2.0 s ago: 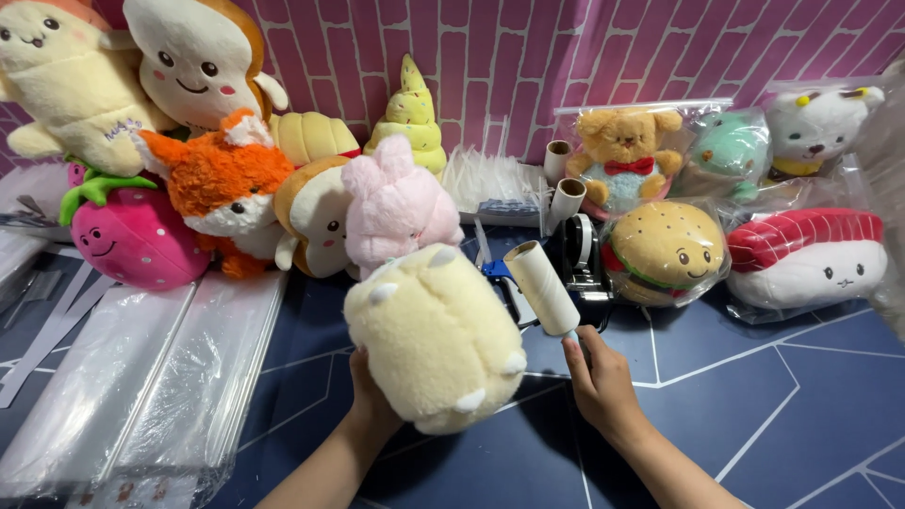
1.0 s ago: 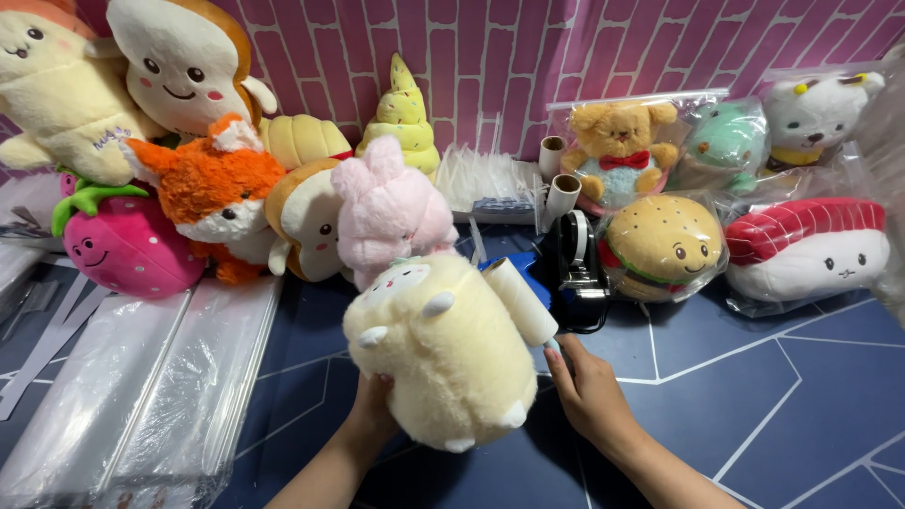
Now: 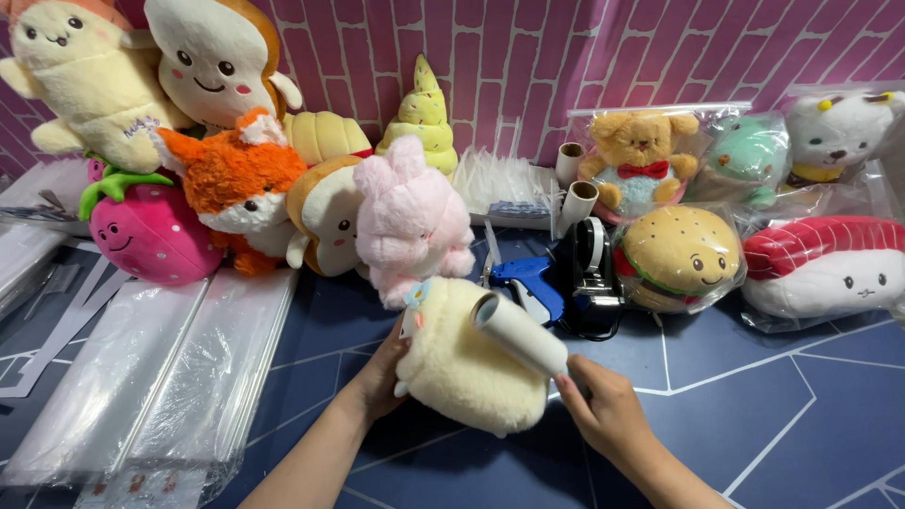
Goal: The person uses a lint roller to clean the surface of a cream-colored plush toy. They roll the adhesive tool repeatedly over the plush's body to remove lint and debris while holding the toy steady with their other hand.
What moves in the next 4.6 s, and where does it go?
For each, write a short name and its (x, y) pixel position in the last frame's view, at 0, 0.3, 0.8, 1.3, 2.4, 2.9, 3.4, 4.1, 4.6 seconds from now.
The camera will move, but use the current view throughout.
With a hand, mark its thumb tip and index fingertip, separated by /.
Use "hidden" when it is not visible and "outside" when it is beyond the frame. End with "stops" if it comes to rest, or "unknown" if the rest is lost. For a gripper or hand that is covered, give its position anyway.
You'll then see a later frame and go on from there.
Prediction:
cream-colored plush toy: (467, 358) (473, 381) (461, 373) (464, 379) (448, 355) (451, 370) (440, 367) (464, 376) (460, 353)
lint roller with light blue handle: (522, 335) (527, 311) (517, 342) (527, 303) (504, 384) (547, 312) (546, 310) (522, 315) (501, 407)
left hand: (407, 341)/(432, 297) (404, 349)/(433, 293) (406, 333)/(427, 296) (400, 324)/(428, 306) (386, 318)/(410, 297) (386, 333)/(412, 305) (374, 320)/(410, 301) (403, 333)/(427, 305) (397, 317)/(422, 303)
right hand: (562, 378)/(568, 386) (566, 355)/(564, 347) (565, 371)/(555, 348) (579, 348)/(576, 323) (569, 385)/(573, 375) (592, 346)/(592, 345) (591, 344)/(593, 340) (566, 350)/(593, 373) (555, 401)/(577, 398)

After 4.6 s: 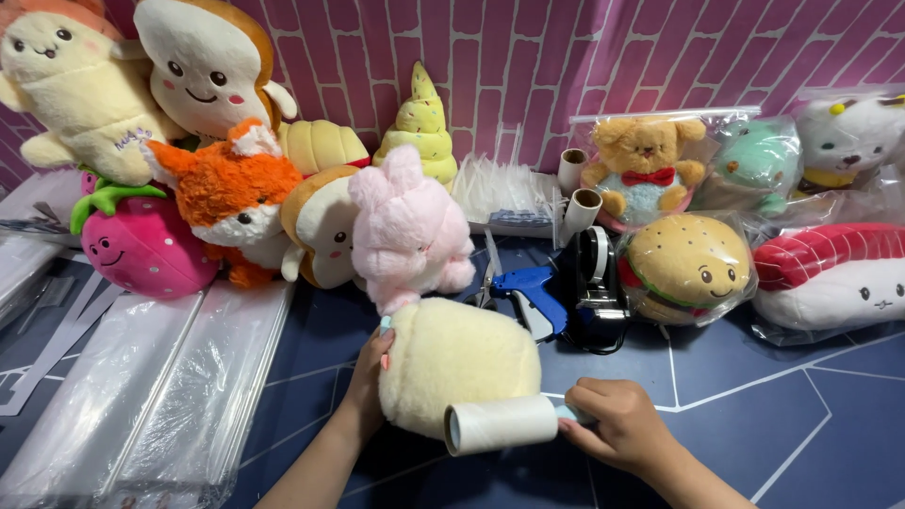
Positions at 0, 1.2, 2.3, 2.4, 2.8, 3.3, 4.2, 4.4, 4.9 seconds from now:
cream-colored plush toy: (460, 368) (470, 392) (483, 417) (488, 425) (467, 387) (484, 417) (458, 361) (471, 401) (454, 384)
lint roller with light blue handle: (502, 424) (525, 367) (521, 352) (523, 341) (544, 375) (521, 333) (527, 350) (533, 337) (558, 351)
left hand: (393, 332)/(420, 316) (416, 351)/(432, 336) (434, 366)/(451, 345) (440, 378)/(457, 352) (405, 346)/(424, 310) (427, 375)/(450, 357) (391, 344)/(417, 326) (407, 357)/(411, 372) (383, 341)/(411, 327)
right hand: (558, 419)/(580, 415) (579, 384)/(593, 390) (574, 378)/(594, 383) (575, 370)/(599, 379) (592, 388)/(596, 383) (570, 366)/(591, 375) (571, 377)/(587, 390) (577, 371)/(600, 384) (597, 374)/(601, 386)

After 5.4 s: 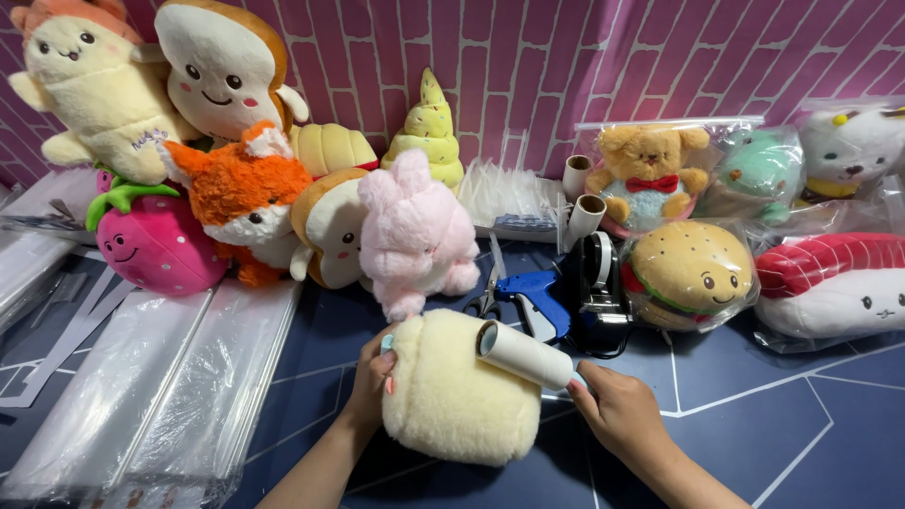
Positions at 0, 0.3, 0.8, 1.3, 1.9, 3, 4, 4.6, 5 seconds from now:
cream-colored plush toy: (461, 387) (466, 406) (462, 387) (463, 399) (461, 397) (472, 391) (463, 396) stops
lint roller with light blue handle: (526, 356) (540, 334) (527, 379) (552, 318) (487, 398) (482, 375) (507, 337) (498, 373) (521, 323)
left hand: (400, 346)/(401, 363) (401, 351)/(425, 354) (399, 352)/(422, 350) (397, 352)/(426, 331) (400, 354)/(430, 337) (406, 355)/(428, 350) (398, 355)/(420, 326) stops
right hand: (572, 382)/(593, 395) (587, 367)/(605, 377) (576, 393)/(593, 397) (599, 358)/(606, 342) (550, 404)/(545, 400) (545, 388)/(564, 389) (558, 372)/(577, 375) (558, 393)/(574, 397) (571, 352)/(598, 361)

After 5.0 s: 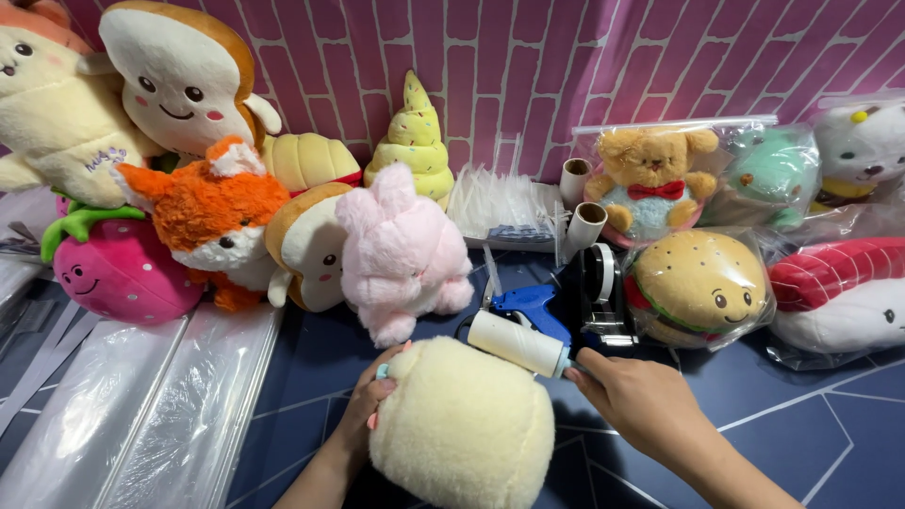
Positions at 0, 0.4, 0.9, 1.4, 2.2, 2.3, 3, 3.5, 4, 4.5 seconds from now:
cream-colored plush toy: (461, 424) (459, 416) (462, 428) (466, 440) (469, 444) (469, 435) (472, 428) (466, 432) (474, 432) (466, 413)
lint roller with light blue handle: (518, 344) (489, 410) (521, 349) (502, 357) (504, 352) (510, 345) (493, 362) (489, 407) (515, 343) (473, 462)
left hand: (394, 382)/(416, 349) (389, 370)/(417, 348) (392, 366)/(420, 340) (398, 364)/(432, 359) (399, 366)/(435, 364) (391, 364)/(428, 352) (390, 372)/(427, 372) (390, 365)/(428, 365) (383, 381)/(423, 365) (383, 396)/(420, 354)
right hand: (572, 376)/(601, 384) (560, 431)/(586, 433) (583, 388)/(608, 395) (553, 394)/(577, 401) (557, 383)/(582, 389) (566, 385)/(594, 391) (552, 398)/(568, 400) (560, 435)/(586, 437) (575, 384)/(602, 391) (543, 477)/(563, 471)

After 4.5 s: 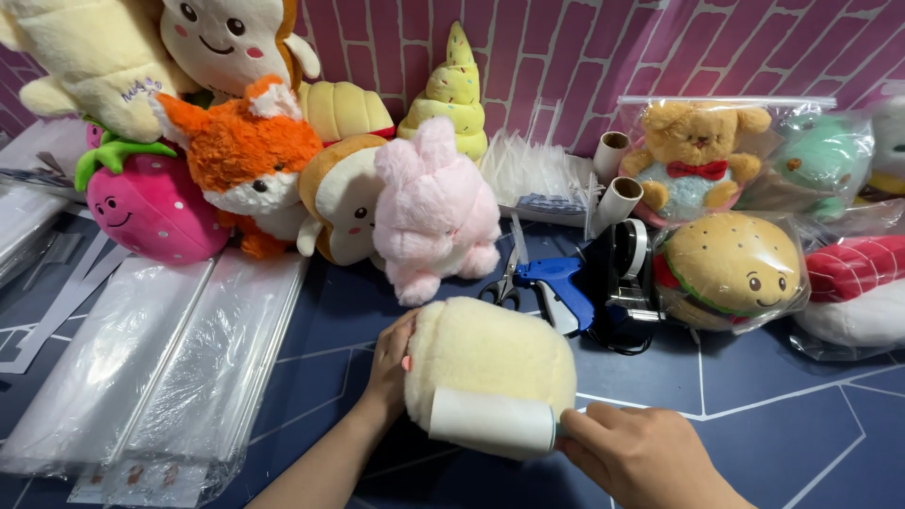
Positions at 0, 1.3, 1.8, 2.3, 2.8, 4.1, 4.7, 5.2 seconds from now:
cream-colored plush toy: (489, 373) (491, 381) (495, 392) (492, 376) (483, 348) (483, 374) (479, 374) (478, 366)
lint roller with light blue handle: (492, 421) (524, 317) (498, 370) (560, 317) (514, 338) (525, 320) (534, 391) (525, 342)
left hand: (412, 348)/(444, 315) (412, 329)/(436, 325) (415, 344)/(435, 345) (401, 322)/(428, 293) (418, 344)/(425, 295) (411, 351)/(442, 311) (406, 337)/(436, 293) (419, 343)/(437, 301)
right hand: (560, 440)/(581, 436) (584, 359)/(584, 338) (572, 401)/(579, 401) (624, 366)/(644, 371) (573, 382)/(575, 369) (576, 358)/(593, 367) (590, 401)/(587, 394) (577, 372)/(585, 380)

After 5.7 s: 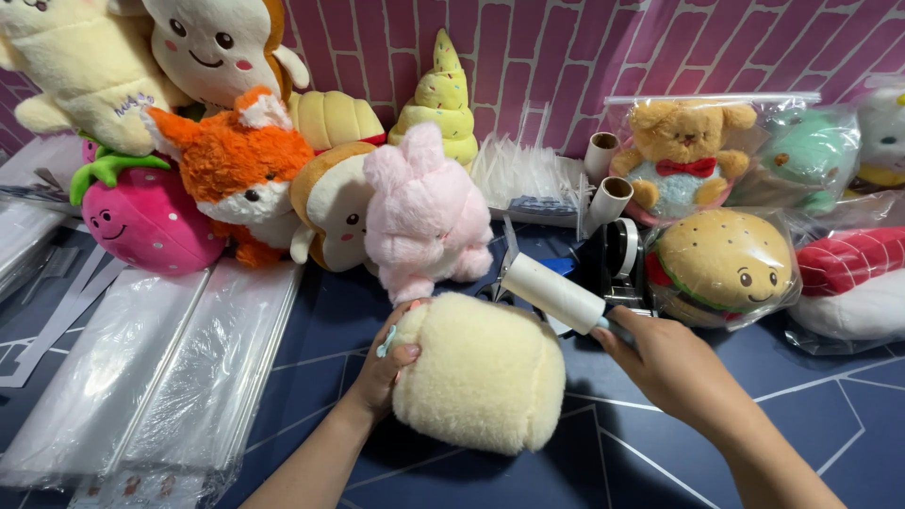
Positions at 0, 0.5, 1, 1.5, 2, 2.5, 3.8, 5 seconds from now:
lint roller with light blue handle: (554, 294) (527, 358) (567, 300) (522, 346) (539, 331) (515, 322) (523, 324) (527, 315)
left hand: (417, 350)/(431, 303) (414, 346)/(429, 306) (418, 352)/(437, 308) (416, 350)/(434, 310) (415, 351)/(434, 309) (415, 348)/(429, 306) (396, 361)/(429, 297) (418, 333)/(425, 330)
right hand: (599, 336)/(612, 341) (580, 387)/(603, 398) (628, 345)/(636, 369) (582, 376)/(600, 394) (608, 364)/(628, 383) (576, 363)/(602, 374) (589, 357)/(617, 375) (582, 345)/(611, 364)

